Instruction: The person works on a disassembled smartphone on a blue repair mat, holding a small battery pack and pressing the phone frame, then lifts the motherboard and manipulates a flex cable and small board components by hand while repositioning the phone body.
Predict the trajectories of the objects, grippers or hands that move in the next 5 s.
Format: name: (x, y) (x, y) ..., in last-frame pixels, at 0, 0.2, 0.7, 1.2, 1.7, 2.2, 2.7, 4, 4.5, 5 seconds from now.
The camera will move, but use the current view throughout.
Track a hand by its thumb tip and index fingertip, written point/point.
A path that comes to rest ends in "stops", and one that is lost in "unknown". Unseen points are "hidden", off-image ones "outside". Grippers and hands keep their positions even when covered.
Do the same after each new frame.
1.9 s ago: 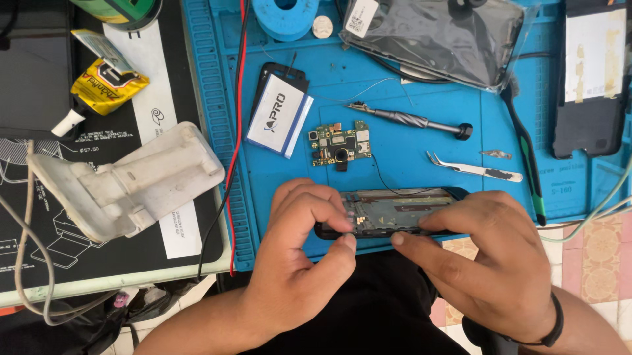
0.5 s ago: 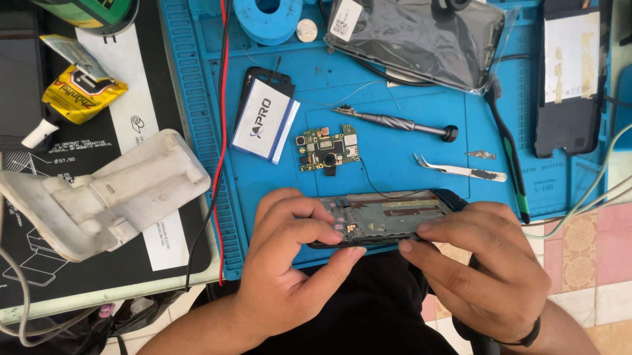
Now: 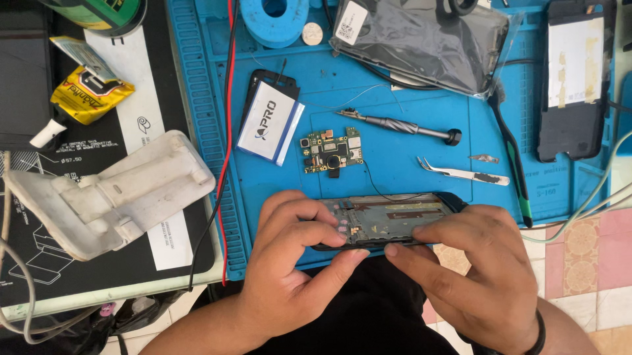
open black smartphone frame: (389, 220) (387, 220) (386, 222) (385, 233) (380, 225) (377, 221) (376, 218) (377, 218) (377, 223) (377, 239)
left hand: (359, 255)/(339, 237) (360, 257)/(356, 230) (365, 261)/(352, 237) (337, 279)/(339, 247) (334, 270)/(339, 239) (337, 267)/(338, 234) (335, 266)/(338, 233) (338, 264)/(339, 234) (335, 268)/(338, 239) (343, 266)/(327, 252)
right hand: (396, 257)/(395, 253) (393, 258)/(393, 252) (396, 261)/(394, 254) (396, 274)/(389, 266) (370, 280)/(355, 268) (356, 276)/(345, 260) (362, 276)/(348, 259) (359, 286)/(348, 259) (380, 268)/(373, 247) (399, 257)/(406, 251)

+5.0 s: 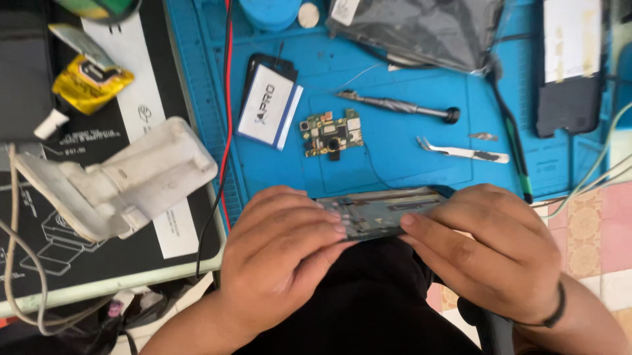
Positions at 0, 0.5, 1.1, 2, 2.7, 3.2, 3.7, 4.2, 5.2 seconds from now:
open black smartphone frame: (383, 213) (380, 198) (381, 205) (368, 205) (379, 202) (376, 201) (376, 202) (374, 207) (377, 194)
left hand: (351, 241)/(336, 226) (348, 216)/(337, 205) (341, 233)/(349, 224) (344, 231)/(324, 210) (348, 226)/(325, 209) (345, 224)/(325, 207) (350, 221)/(326, 205) (346, 223)/(324, 206) (339, 212)/(320, 199)
right hand: (405, 232)/(412, 223) (406, 218)/(408, 209) (401, 236)/(374, 227) (366, 243)/(342, 232) (389, 235)/(381, 225) (376, 231)/(362, 219) (395, 222)/(390, 216) (394, 221)/(385, 214) (422, 203)/(412, 199)

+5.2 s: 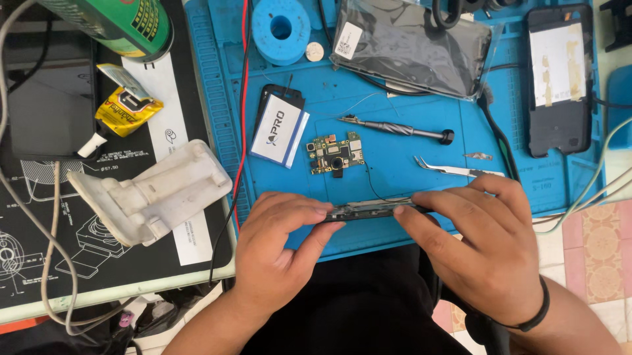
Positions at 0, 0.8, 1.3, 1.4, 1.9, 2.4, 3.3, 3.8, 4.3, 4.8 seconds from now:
open black smartphone frame: (373, 209) (374, 213) (378, 237) stops
green phone motherboard: (335, 154) (335, 154) (335, 154) (335, 154) (335, 154) (336, 157) (314, 205) (322, 231) (323, 234) (315, 228)
left hand: (339, 226)/(320, 213) (338, 233)/(320, 221) (358, 289)/(330, 219) (361, 289)/(340, 216) (352, 274)/(353, 205) (344, 290)/(325, 218) (358, 274)/(339, 227) (347, 274)/(291, 238) (315, 261)/(302, 258) (299, 256)/(297, 255)
right hand: (416, 218)/(405, 214) (412, 223)/(401, 219) (401, 272)/(391, 259) (400, 267)/(390, 255) (410, 206)/(412, 185) (357, 170)/(344, 134) (336, 190)/(321, 186) (334, 212)/(320, 217) (322, 216)/(306, 211) (326, 210)/(318, 201)

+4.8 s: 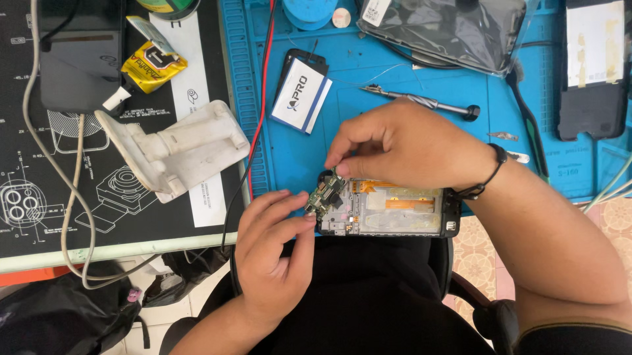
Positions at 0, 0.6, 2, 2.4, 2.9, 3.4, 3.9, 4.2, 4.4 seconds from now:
green phone motherboard: (328, 194) (328, 188) (339, 207) (338, 205) (338, 206) (340, 197) (340, 194) stops
left hand: (310, 222)/(308, 218) (311, 214)/(306, 220) (326, 236)/(319, 228) (323, 230)/(314, 221) (325, 230)/(314, 223) (325, 224)/(315, 218) stops
right hand: (341, 175)/(333, 167) (349, 172)/(340, 163) (327, 188)/(319, 188) (329, 183)/(322, 179) (327, 192)/(319, 181) (374, 249)/(361, 237) (379, 245)/(358, 232) (377, 243)/(358, 227) (370, 240)/(357, 225)

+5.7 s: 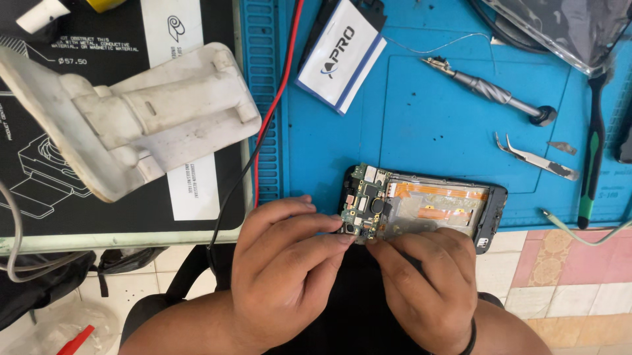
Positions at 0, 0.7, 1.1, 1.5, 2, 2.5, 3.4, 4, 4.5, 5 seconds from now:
open black smartphone frame: (423, 210) (421, 214) (421, 214) (421, 214) (421, 214) (421, 214) (421, 214) (421, 214) (421, 214) (408, 195)
green phone motherboard: (364, 202) (364, 207) (365, 210) (366, 213) (365, 215) (365, 217) (365, 217) (365, 218) (367, 214) (356, 203)
left hand: (346, 238)/(339, 235) (344, 238)/(336, 238) (340, 242)/(336, 243) (346, 242)/(338, 243) (349, 253)/(338, 252) (353, 254)/(341, 245) (353, 252)/(345, 237) (353, 250)/(348, 227) (354, 256)/(348, 232) outside
right hand: (377, 247)/(374, 240) (406, 244)/(428, 231) (401, 195)/(399, 156) (371, 196)/(357, 174) (373, 195)/(359, 176) (373, 199)/(358, 182) (363, 204)/(358, 181) (364, 202)/(356, 184) (415, 263)/(434, 185) (420, 244)/(426, 158)

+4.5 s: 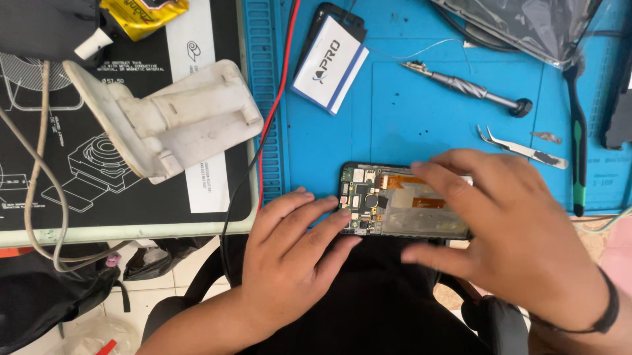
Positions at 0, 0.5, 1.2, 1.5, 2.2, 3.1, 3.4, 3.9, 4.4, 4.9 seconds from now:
open black smartphone frame: (417, 201) (404, 187) (405, 188) (404, 188) (412, 190) (411, 186) (406, 188) (406, 188) (410, 188) (398, 186)
green phone motherboard: (361, 199) (352, 190) (352, 190) (352, 190) (359, 190) (419, 194) (443, 179) (454, 175) (476, 173) (449, 170)
left hand: (353, 242)/(345, 216) outside (372, 250)/(344, 186) (353, 185)/(352, 140) (350, 172)/(347, 144) (368, 178)/(355, 144) (366, 160)/(385, 122) (396, 162)/(403, 139) (394, 184)/(412, 161) (385, 187)/(416, 153)
right hand: (410, 246)/(421, 170) (418, 232)/(416, 150) (410, 229)/(409, 164) (390, 218)/(400, 172) (380, 207)/(394, 161) (413, 193)/(430, 183) (445, 190)/(461, 175) (459, 187)/(473, 168) (480, 184)/(491, 173) (461, 186)/(470, 170)

